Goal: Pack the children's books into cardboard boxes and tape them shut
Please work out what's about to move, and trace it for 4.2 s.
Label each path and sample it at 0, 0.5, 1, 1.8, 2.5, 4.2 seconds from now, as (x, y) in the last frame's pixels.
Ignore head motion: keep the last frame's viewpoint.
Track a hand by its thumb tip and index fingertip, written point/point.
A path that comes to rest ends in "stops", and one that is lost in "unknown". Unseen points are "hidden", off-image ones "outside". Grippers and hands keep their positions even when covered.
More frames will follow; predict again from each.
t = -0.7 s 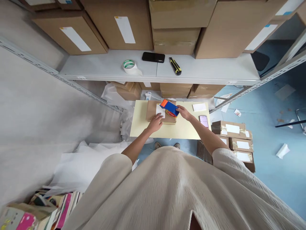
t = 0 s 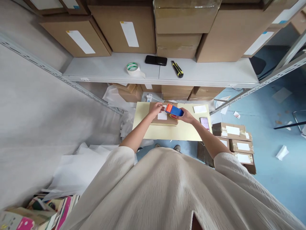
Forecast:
orange and blue tape dispenser: (174, 111) (177, 112) (186, 112) (184, 130) (180, 131) (183, 127)
right hand: (175, 117)/(178, 112) (176, 119)/(180, 113) (184, 119)/(190, 116) (183, 134)/(185, 134) (178, 135)/(180, 135) (183, 131)/(183, 131)

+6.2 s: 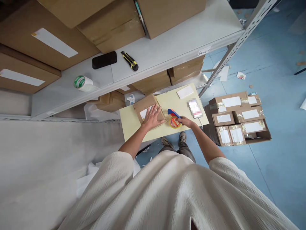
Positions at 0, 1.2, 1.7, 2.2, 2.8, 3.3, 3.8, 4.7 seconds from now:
small cardboard box with white labels: (149, 112) (153, 112) (149, 110) (144, 111) (147, 112) (148, 111) (144, 107) (145, 110)
orange and blue tape dispenser: hidden (177, 122) (175, 116) (178, 121) (175, 120) (173, 114) (173, 120) (173, 125)
left hand: (163, 121)/(161, 107) (163, 128)/(168, 114) (166, 115)/(162, 102) (159, 103)/(148, 96) (157, 117)/(154, 105) (161, 126)/(160, 112) (162, 112)/(155, 101) (160, 112)/(156, 102)

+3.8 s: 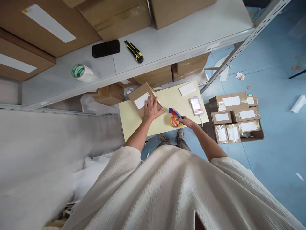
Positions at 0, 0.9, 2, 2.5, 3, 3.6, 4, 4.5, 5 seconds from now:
small cardboard box with white labels: (146, 102) (146, 105) (147, 105) (145, 106) (145, 110) (146, 111) (148, 111) (147, 111) (149, 108)
orange and blue tape dispenser: (175, 117) (175, 121) (171, 124) (178, 112) (173, 66) (162, 46) (163, 42) stops
left hand: (164, 108)/(157, 97) (162, 108)/(159, 97) (162, 107)/(159, 96) (160, 104)/(155, 95) (150, 113)/(149, 105) (141, 119)/(143, 112) (135, 113)/(134, 106) (134, 111)/(127, 104) (133, 118)/(130, 113)
right hand: (176, 119)/(177, 119) (176, 125)/(176, 123) (175, 125)/(174, 121) (179, 118)/(182, 113) (178, 72)/(181, 69) (166, 53)/(165, 36) (154, 99)/(156, 95) (152, 102)/(159, 94) (159, 108)/(167, 103)

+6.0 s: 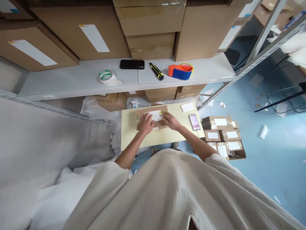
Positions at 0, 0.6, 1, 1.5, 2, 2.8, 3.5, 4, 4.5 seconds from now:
white adhesive label: (187, 107) (187, 107) (188, 106) (187, 106) (192, 106) (199, 105) (199, 104) (204, 104) (190, 103)
left hand: (155, 121)/(155, 115) (184, 116)/(184, 113) (184, 117)/(183, 114) (184, 117)/(184, 115) (190, 112)/(190, 107) (190, 114)/(188, 107) (196, 111)/(190, 103) (193, 107)/(190, 102) (181, 102)/(180, 101)
right hand: (163, 119)/(161, 115) (188, 114)/(186, 110) (185, 112)/(183, 107) (190, 104)/(189, 105) unknown

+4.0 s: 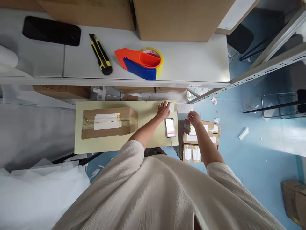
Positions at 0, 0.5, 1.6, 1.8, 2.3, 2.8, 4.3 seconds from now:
white adhesive label: (185, 109) (164, 110) (60, 141) (51, 145) (57, 142) (58, 142) (75, 123)
left hand: (171, 111)/(170, 103) (152, 108)/(151, 106) (58, 143)/(52, 138) (48, 148)/(40, 143) (52, 146)/(45, 141) (56, 145)/(46, 141) (25, 147)/(12, 149)
right hand: (188, 110)/(192, 112) (170, 111)/(176, 113) (49, 148)/(56, 146) (40, 151)/(50, 148) (50, 147)/(53, 147) (47, 149)/(54, 147) (69, 119)/(83, 120)

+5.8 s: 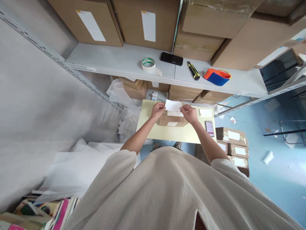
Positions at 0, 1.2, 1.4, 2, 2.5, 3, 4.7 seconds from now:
small cardboard box with white labels: (173, 117) (173, 117) (173, 117) (173, 117) (176, 114) (196, 117) (237, 150)
white adhesive label: (174, 105) (175, 111) (176, 111) (175, 112) (177, 112) (198, 117) (235, 149)
left hand: (166, 108)/(164, 105) (168, 114)/(170, 111) (169, 115)/(173, 109) (172, 117)/(168, 108) (166, 118)/(164, 111) (181, 120)/(183, 111) (227, 157)/(225, 152)
right hand: (180, 108)/(181, 110) (183, 115)/(181, 114) (180, 114)/(178, 111) (180, 117)/(182, 109) (189, 121)/(188, 111) (205, 133)/(213, 122) (244, 158)/(245, 152)

